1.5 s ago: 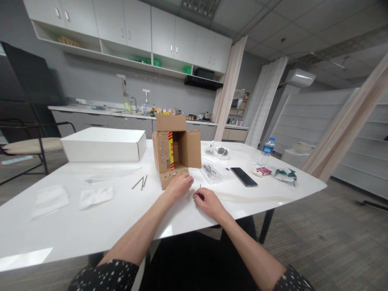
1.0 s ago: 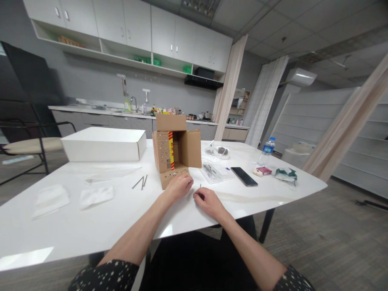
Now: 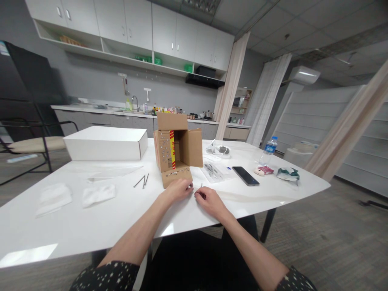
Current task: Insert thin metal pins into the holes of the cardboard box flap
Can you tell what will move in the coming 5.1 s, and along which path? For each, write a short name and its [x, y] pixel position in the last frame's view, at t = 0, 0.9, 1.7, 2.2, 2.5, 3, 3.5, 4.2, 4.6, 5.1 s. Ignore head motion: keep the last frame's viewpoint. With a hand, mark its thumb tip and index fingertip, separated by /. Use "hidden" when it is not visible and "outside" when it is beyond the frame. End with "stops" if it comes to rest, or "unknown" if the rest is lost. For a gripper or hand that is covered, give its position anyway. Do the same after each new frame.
thin metal pin: [193, 188] [193, 188] [191, 186] hidden hidden hidden hidden hidden [187, 171] [181, 169]
left hand: [191, 188]/[192, 189] [191, 189]/[192, 190] [189, 187]/[189, 188] [189, 180]/[192, 179] [189, 181]/[193, 180] [189, 182]/[190, 181] [188, 182]/[189, 181] [187, 182]/[189, 181] [184, 175]/[186, 174] [178, 173]/[180, 171]

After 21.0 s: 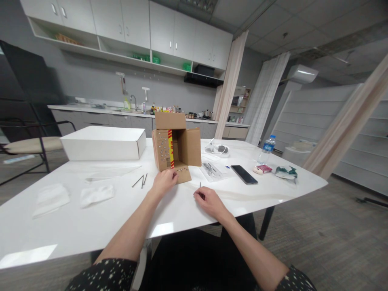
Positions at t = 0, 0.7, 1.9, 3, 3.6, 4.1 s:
left hand: [176, 175]/[176, 178] [183, 174]/[185, 169] [184, 175]/[185, 173] [181, 170]/[183, 170] [181, 170]/[181, 171] [183, 167]/[182, 167]

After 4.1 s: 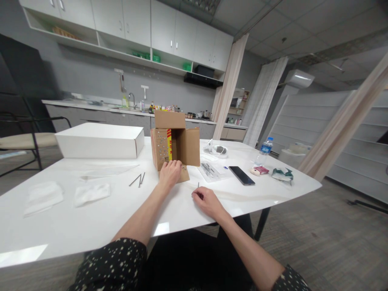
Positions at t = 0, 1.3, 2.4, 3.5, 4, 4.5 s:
left hand: [181, 167]/[180, 167] [190, 183]/[192, 185] [186, 180]/[187, 183] [188, 184]/[189, 185] [186, 182]/[187, 183] [184, 176]/[185, 178]

